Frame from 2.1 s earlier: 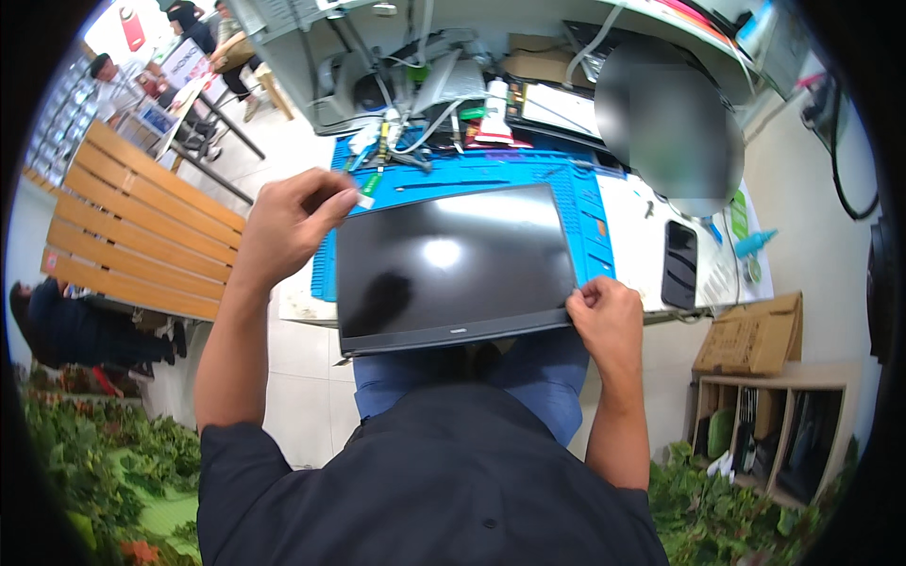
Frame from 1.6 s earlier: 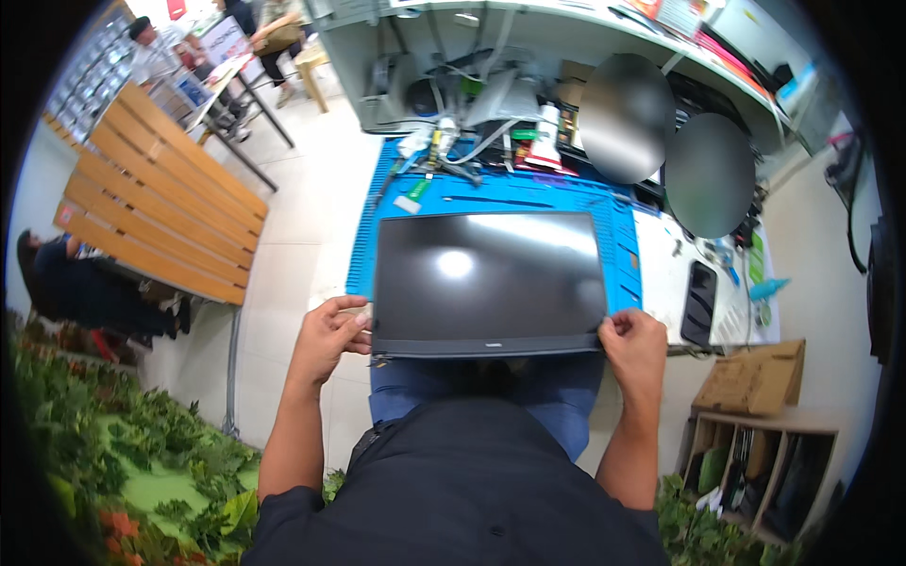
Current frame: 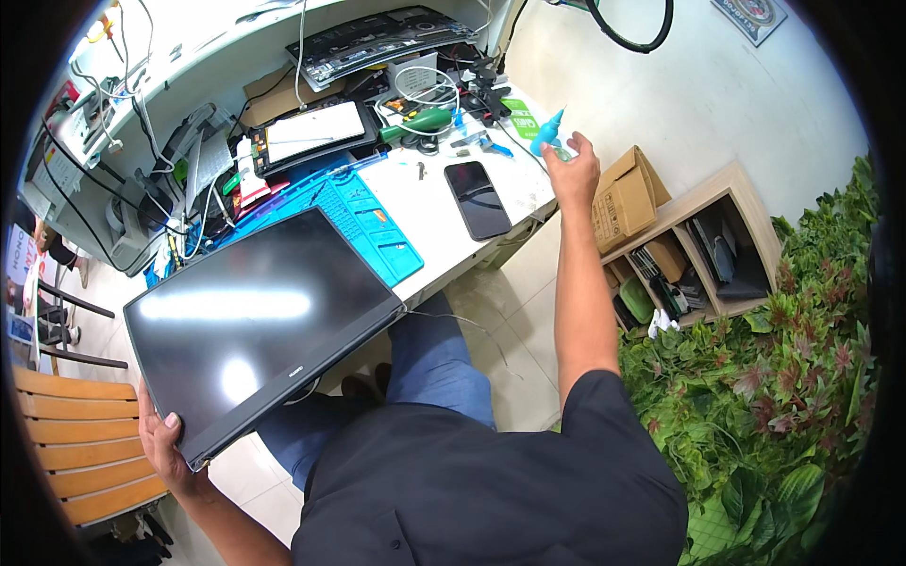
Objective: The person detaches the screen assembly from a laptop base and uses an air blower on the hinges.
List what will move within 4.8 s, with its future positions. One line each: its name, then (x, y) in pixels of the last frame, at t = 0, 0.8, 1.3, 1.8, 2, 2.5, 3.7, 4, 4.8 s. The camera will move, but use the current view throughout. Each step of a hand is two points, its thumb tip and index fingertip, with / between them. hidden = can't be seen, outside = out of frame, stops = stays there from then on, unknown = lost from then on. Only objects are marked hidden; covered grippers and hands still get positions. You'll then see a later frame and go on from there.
light blue needle-tip squeeze bottle: (546, 134) (383, 197) (357, 202) (356, 205) (356, 206) (366, 230) (425, 298) (469, 217) (528, 157)
right hand: (541, 146)/(570, 135) (398, 211)/(391, 178) (380, 212)/(372, 194) (381, 214)/(363, 192) (382, 216)/(362, 194) (390, 236)/(363, 215) (447, 311)/(426, 281) (472, 237)/(483, 205) (522, 160)/(542, 141)

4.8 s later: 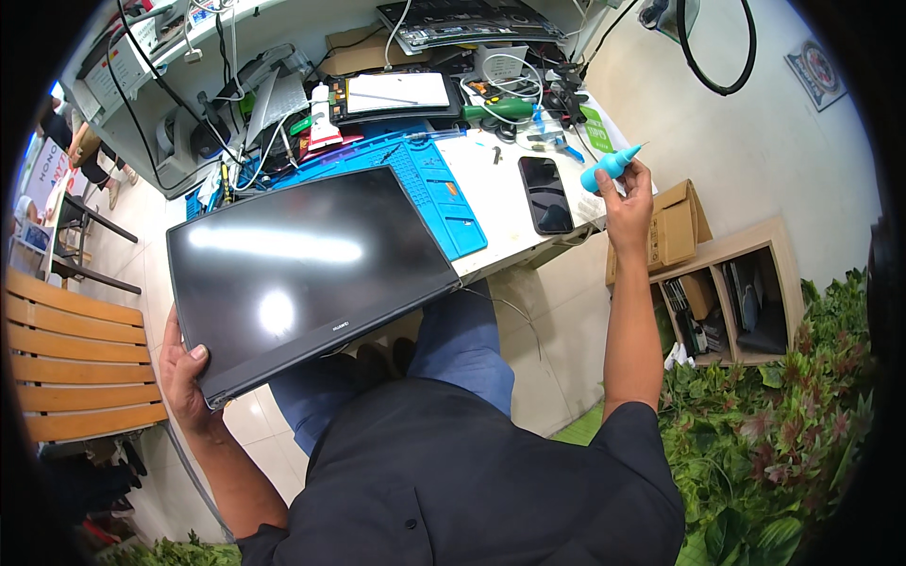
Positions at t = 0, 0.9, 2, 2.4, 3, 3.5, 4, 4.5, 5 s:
black laptop screen assembly: (302, 275) (304, 274) (318, 273) (327, 276) (328, 278) (298, 275) (328, 276) (332, 275) (336, 273)
light blue needle-tip squeeze bottle: (609, 168) (610, 178) (592, 179) (592, 191) (448, 273) (302, 369) (206, 352) (172, 354) (208, 284)
left hand: (197, 352)/(192, 292) (201, 351)/(192, 290) (208, 353)/(199, 300) (241, 357)/(215, 323) (246, 369)/(225, 344) (322, 386)/(286, 326) (237, 368)/(209, 325) (191, 370)/(172, 327) (219, 300)/(211, 270)
right hand: (598, 170)/(618, 157) (602, 180)/(620, 164) (584, 185)/(606, 160) (581, 207)/(607, 168) (440, 300)/(457, 249) (319, 395)/(281, 345) (401, 344)/(380, 318) (395, 330)/(378, 317) (391, 324)/(374, 307)

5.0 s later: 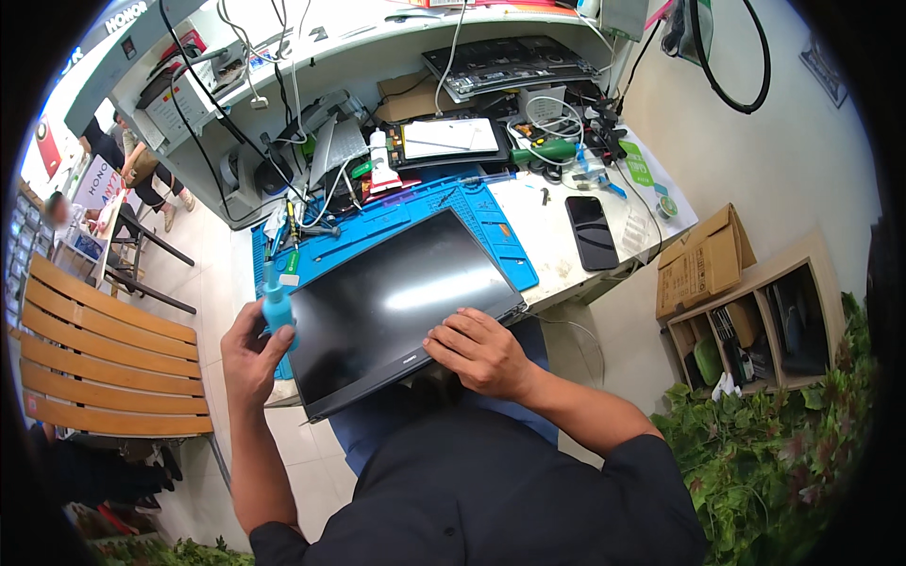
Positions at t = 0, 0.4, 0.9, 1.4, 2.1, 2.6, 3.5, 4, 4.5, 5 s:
black laptop screen assembly: (398, 307) (406, 312) (416, 312) (417, 312) (404, 317) (385, 319) (400, 331) (410, 331) (403, 330) (391, 322)
light blue needle-tip squeeze bottle: (278, 310) (365, 236) (411, 235) (417, 231) (315, 286) (235, 331) (291, 407) (293, 414) (275, 408) (243, 388)
left hand: (288, 326)/(280, 298) (366, 260)/(361, 228) (408, 254)/(411, 224) (410, 248)/(416, 220) (309, 306)/(317, 274) (238, 346)/(232, 315) (319, 400)/(308, 397) (323, 407)/(305, 403) (305, 401)/(287, 396) (277, 384)/(261, 379)
right hand: (448, 354)/(433, 339) (448, 356)/(430, 336) (447, 364)/(427, 342) (445, 363)/(426, 344) (455, 355)/(430, 336) (469, 345)/(437, 335) (479, 373)/(454, 371) (528, 374)/(520, 373) (543, 298)/(513, 316) (521, 276)/(484, 289)

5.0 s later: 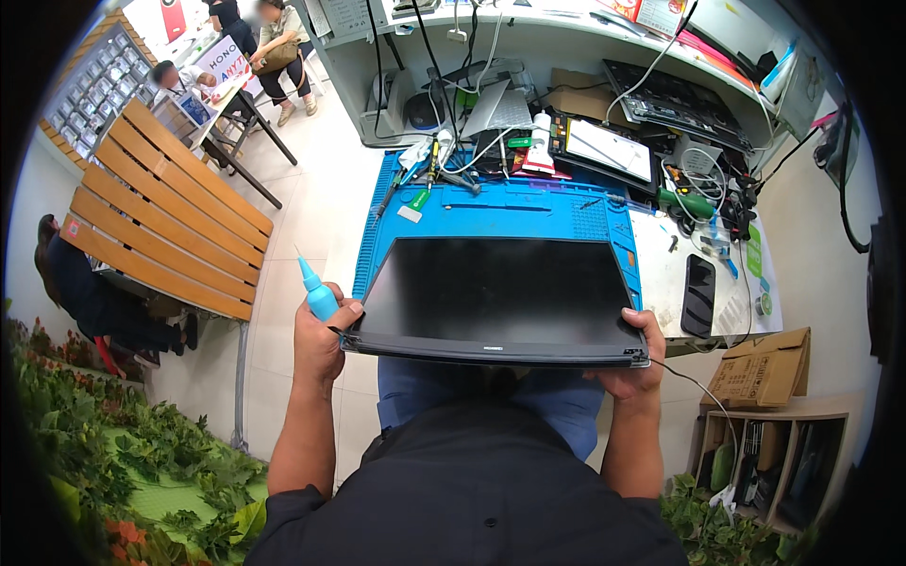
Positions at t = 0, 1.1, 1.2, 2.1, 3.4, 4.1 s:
black laptop screen assembly: (500, 297) (553, 303) (555, 302) (553, 304) (548, 311) (552, 304)
light blue needle-tip squeeze bottle: (320, 297) (405, 247) (415, 248) (426, 251) (366, 326) (337, 257)
left hand: (358, 307)/(342, 296) (408, 244)/(403, 230) (418, 250)/(410, 237) (427, 262)/(412, 248) (356, 342)/(363, 319) (346, 270)/(340, 233)
right hand: (633, 309)/(597, 305) (654, 348)/(620, 329) (654, 349)/(620, 329) (651, 348)/(617, 323) (667, 345)/(631, 329) (659, 351)/(640, 317)

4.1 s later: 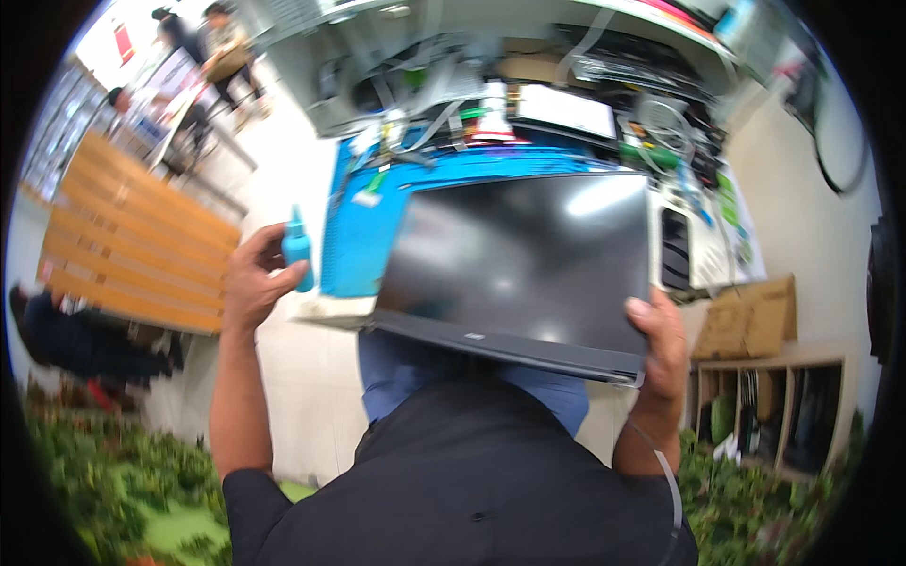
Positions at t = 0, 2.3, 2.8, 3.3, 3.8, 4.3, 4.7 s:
black laptop screen assembly: (520, 269) (533, 265) (517, 272) (494, 269) (493, 270) (491, 269) (476, 268)
light blue needle-tip squeeze bottle: (297, 252) (618, 162) (634, 172) stops
left hand: (308, 263)/(298, 227) (624, 182)/(619, 149) (611, 194)/(611, 155) (427, 243)/(414, 195) (397, 262)/(392, 220) (344, 285)/(353, 295) (355, 331)/(360, 304)
right hand: (639, 306)/(614, 273) (596, 278)/(574, 272) (592, 286)/(571, 276) (601, 291)/(581, 280) (607, 295)/(586, 285) (609, 291)/(588, 277) (598, 271)/(574, 264)

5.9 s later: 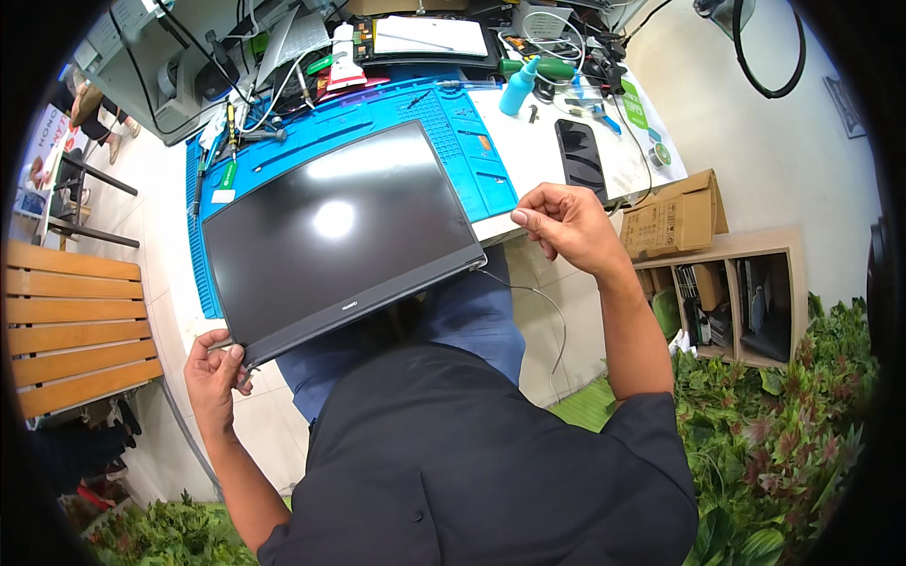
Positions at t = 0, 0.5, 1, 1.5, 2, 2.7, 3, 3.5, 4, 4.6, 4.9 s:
left hand: (238, 344)/(227, 334) (259, 348)/(241, 319) (391, 310)/(393, 278) (416, 293)/(419, 279) (445, 273)/(457, 239) (444, 268)/(462, 237) (451, 281)/(468, 251) (450, 282)/(468, 249) (451, 299)/(460, 237) (393, 291)/(406, 260) (388, 292)/(393, 273)
right hand: (519, 217)/(517, 221) (485, 257)/(468, 247) (489, 255)/(473, 244) (465, 386)/(461, 364) (461, 265)/(437, 260) (466, 263)/(436, 263) (470, 266)/(444, 261) (470, 260)/(440, 247) (462, 261)/(447, 258) (466, 257)/(438, 254) (466, 256)/(437, 252)

